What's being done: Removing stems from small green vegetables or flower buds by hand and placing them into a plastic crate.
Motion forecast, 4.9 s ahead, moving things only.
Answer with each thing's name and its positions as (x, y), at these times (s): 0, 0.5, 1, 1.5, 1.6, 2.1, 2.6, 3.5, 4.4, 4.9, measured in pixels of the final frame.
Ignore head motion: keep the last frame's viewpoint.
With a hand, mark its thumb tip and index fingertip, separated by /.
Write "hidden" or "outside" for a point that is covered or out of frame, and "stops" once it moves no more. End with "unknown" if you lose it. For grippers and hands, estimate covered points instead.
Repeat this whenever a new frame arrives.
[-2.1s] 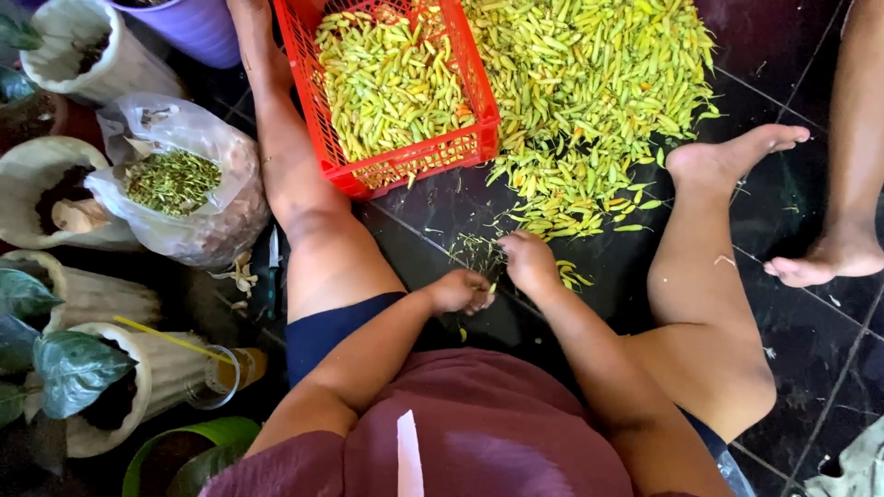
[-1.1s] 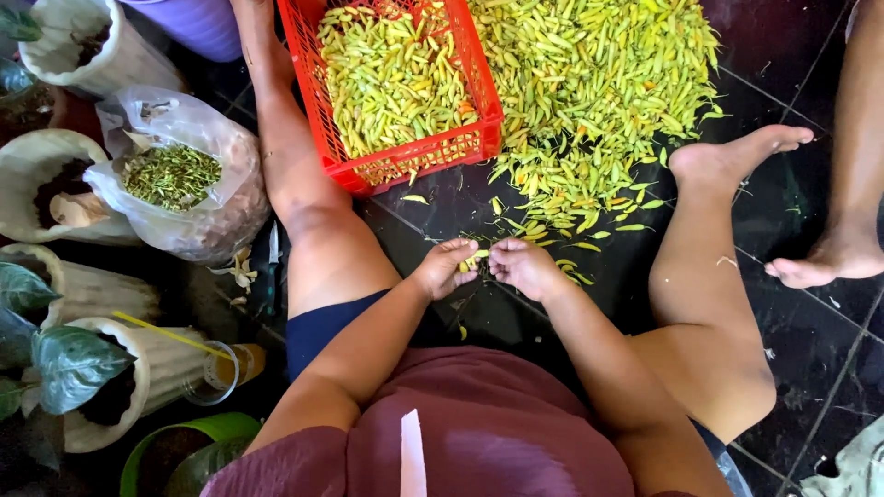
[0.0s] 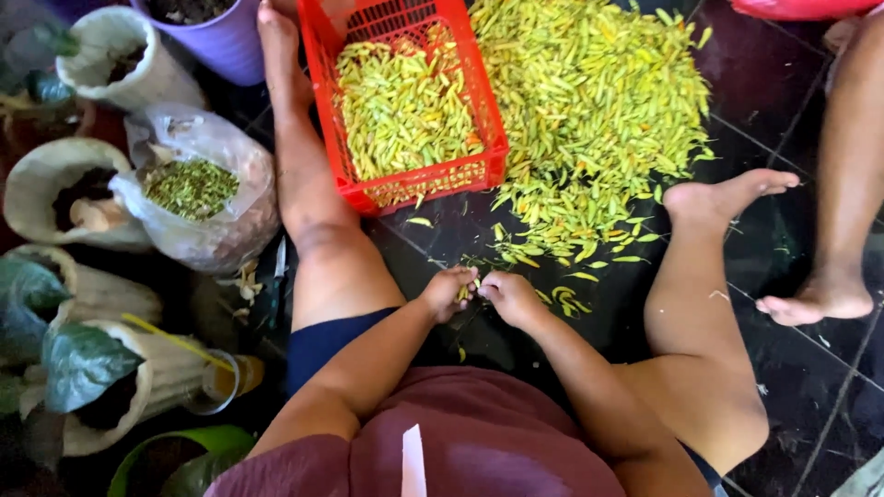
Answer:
handful of small green chilies: (464, 291) (466, 271) (467, 253) (480, 272) (479, 267) hidden hidden hidden hidden hidden
left hand: (475, 266)/(474, 274) (439, 232)/(433, 224) (464, 257)/(463, 253) (489, 281)/(491, 275) (487, 279)/(491, 272) (440, 117)/(409, 65) (469, 245)/(466, 248) (496, 274)/(485, 270) (483, 285)/(484, 279) (482, 292)/(483, 292)
right hand: (483, 293)/(483, 294) (483, 294)/(484, 289) (490, 274)/(493, 261) (501, 271)/(496, 276) (501, 269)/(499, 273) (508, 254)/(509, 252) (475, 263)/(476, 256) (513, 267)/(514, 261) (518, 262)/(519, 262) (491, 277)/(488, 277)

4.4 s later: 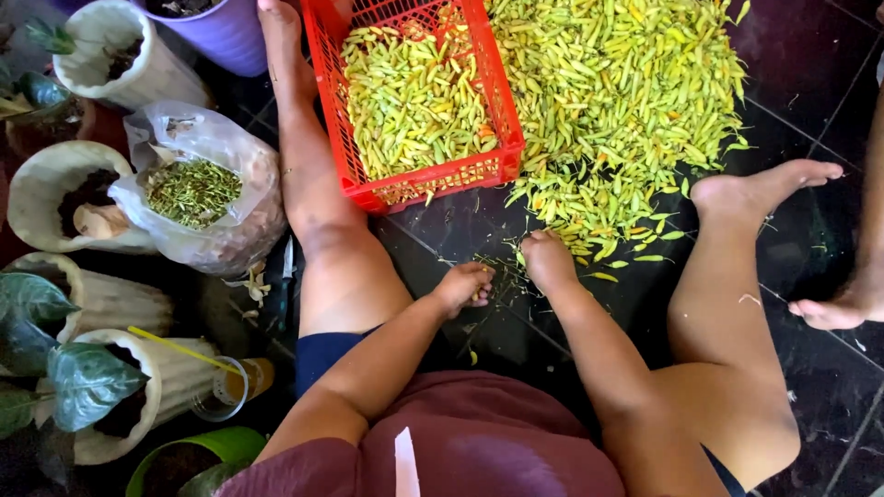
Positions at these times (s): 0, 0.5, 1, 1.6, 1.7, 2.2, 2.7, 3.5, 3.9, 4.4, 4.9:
handful of small green chilies: hidden hidden (482, 279) (485, 266) (482, 267) (480, 283) (484, 270) (491, 272) (494, 274) (496, 275) (485, 260)
left hand: (490, 277)/(493, 271) (490, 284)/(491, 284) (483, 269)/(491, 265) (497, 269)/(497, 266) (494, 270)/(493, 270) (489, 272)/(493, 273) (497, 279)/(493, 273) (508, 280)/(506, 273) (511, 279)/(511, 271) (508, 284)/(508, 278) (497, 267)/(497, 259)
right hand: (528, 253)/(529, 253) (499, 269)/(496, 270) (528, 255)/(530, 251) (505, 270)/(502, 261) (503, 269)/(499, 267) (519, 249)/(519, 247) (500, 264)/(498, 265) (555, 271)/(558, 265) (512, 274)/(516, 265) (522, 264)/(521, 267) (514, 267)/(509, 267)

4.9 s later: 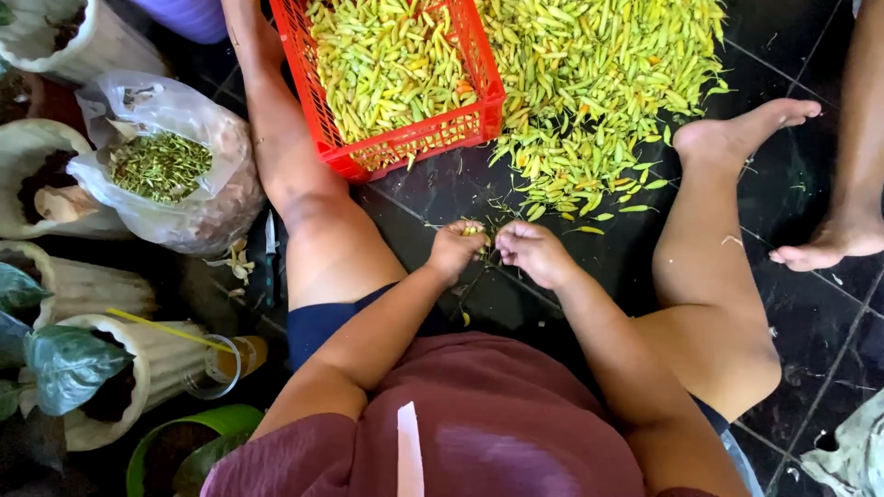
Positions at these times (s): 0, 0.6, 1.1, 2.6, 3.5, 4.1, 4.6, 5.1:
handful of small green chilies: (472, 232) (468, 255) (470, 236) (462, 224) (472, 236) stops
left hand: (485, 238)/(484, 231) (488, 238)/(489, 233) (494, 239)/(490, 237) (469, 219)/(472, 203) (488, 229)/(486, 225) (501, 243)/(494, 221) stops
right hand: (502, 236)/(497, 237) (530, 255)/(537, 251) (505, 251)/(506, 250) (515, 225)/(509, 228) (503, 246)/(500, 244) (503, 243)/(494, 239) (498, 247)/(493, 241) (502, 247)/(505, 248)

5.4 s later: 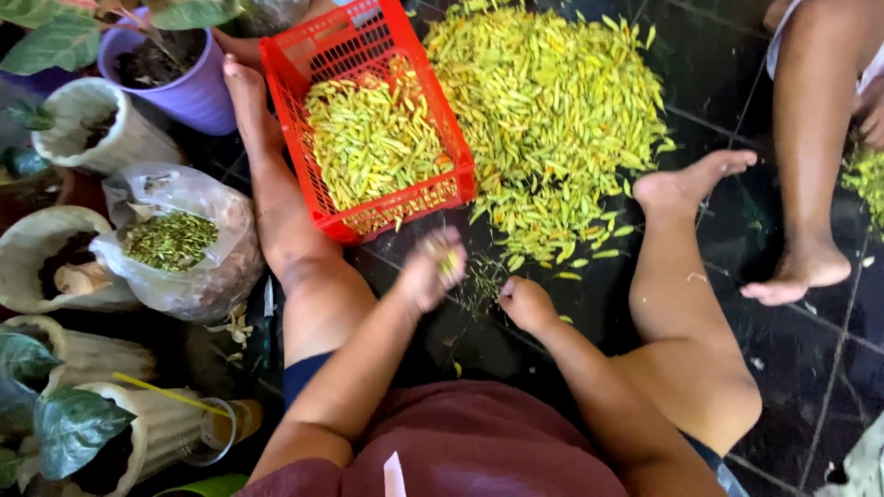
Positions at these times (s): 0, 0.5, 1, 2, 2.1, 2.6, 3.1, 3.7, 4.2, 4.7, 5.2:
handful of small green chilies: hidden hidden (499, 312) (465, 305) (477, 310) hidden hidden (455, 297) (448, 303) (446, 313) (458, 312)
left hand: (451, 242)/(453, 231) (419, 180)/(381, 155) (504, 319)/(495, 310) (487, 313)/(478, 305) (492, 321)/(485, 311) (479, 315)/(480, 314) (462, 288)/(457, 286) (471, 300)/(470, 297) (454, 295)/(461, 293) (443, 314)/(444, 312) (470, 309)/(470, 313)
right hand: (500, 300)/(506, 297) (549, 285)/(549, 280) (499, 295)/(501, 293) (507, 304)/(508, 299) (493, 306)/(494, 302) (511, 300)/(513, 297) (513, 304)/(514, 303) (480, 319)/(481, 311) (473, 314)/(470, 310) (483, 318)/(482, 312) (476, 304)/(484, 305)

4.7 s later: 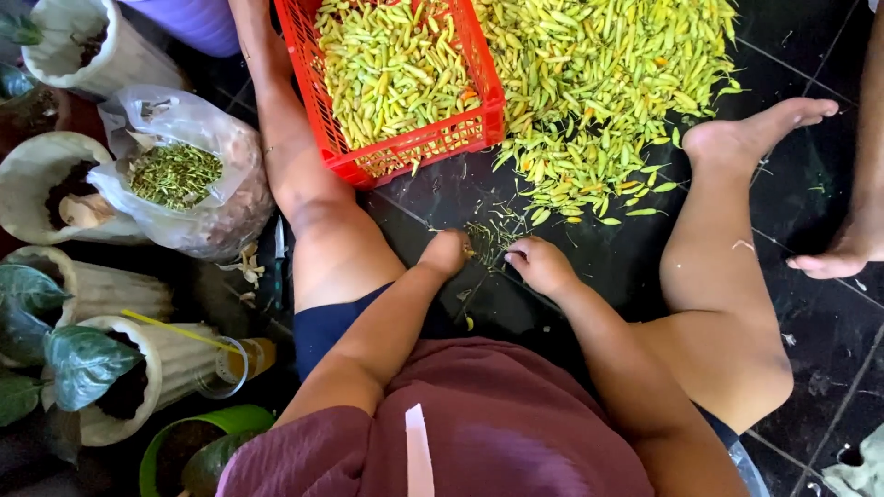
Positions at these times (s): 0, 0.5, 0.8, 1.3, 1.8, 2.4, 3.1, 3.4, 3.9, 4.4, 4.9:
handful of small green chilies: (468, 250) (482, 250) (492, 250) (493, 235) (467, 139) hidden hidden hidden hidden hidden hidden
handful of small green chilies: hidden hidden hidden hidden hidden hidden (498, 226) (487, 241) (491, 232) (496, 222) (487, 241)
left hand: (466, 251)/(466, 249) (494, 248)/(494, 252) (494, 241)/(497, 241) (510, 244)/(505, 238) (465, 137)/(465, 171) (514, 216)/(507, 194) (494, 207)/(505, 210) (495, 221)/(500, 214) (507, 225)/(503, 220) (511, 230)/(509, 225) (506, 224)/(505, 222)
right hand: (509, 258)/(508, 252) (503, 243)/(511, 245) (596, 220)/(599, 216) (513, 228)/(510, 231) (555, 216)/(550, 219) (615, 213)/(617, 215) (518, 227)/(513, 228) (579, 206)/(574, 158) (569, 204)/(564, 206) (520, 228)/(516, 222) (520, 215)/(517, 210)

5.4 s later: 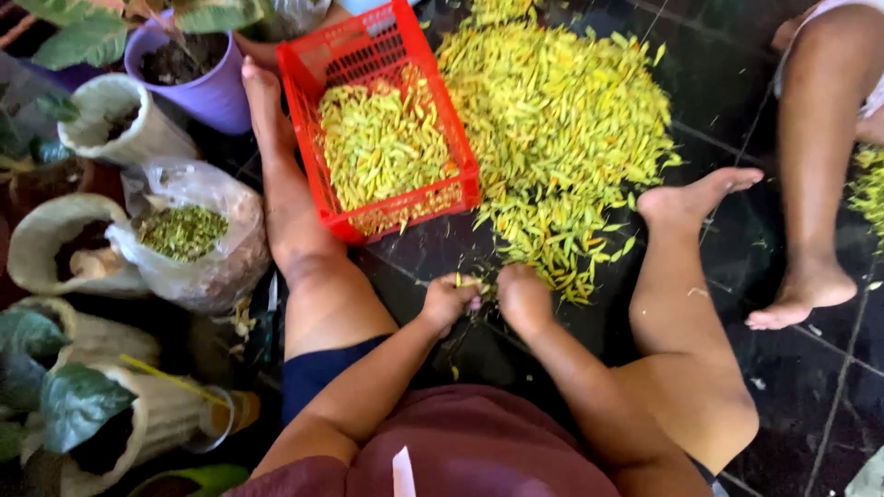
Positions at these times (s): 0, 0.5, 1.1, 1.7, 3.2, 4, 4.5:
handful of small green chilies: (467, 282) (463, 286) (459, 287) (444, 249) hidden hidden hidden
small pale green chili: hidden hidden hidden hidden (493, 296) (481, 290) (475, 292)
left hand: (480, 289)/(475, 286) (482, 296)/(479, 291) (477, 293)/(476, 291) (446, 253)/(452, 248) (489, 301)/(490, 299) (494, 300)/(488, 294) (487, 295)/(483, 295)
right hand: (505, 277)/(509, 280) (494, 293)/(494, 294) (492, 308)/(491, 289) (486, 307)/(490, 322) (501, 281)/(500, 287) (497, 288)/(505, 284) (489, 288)/(489, 289)

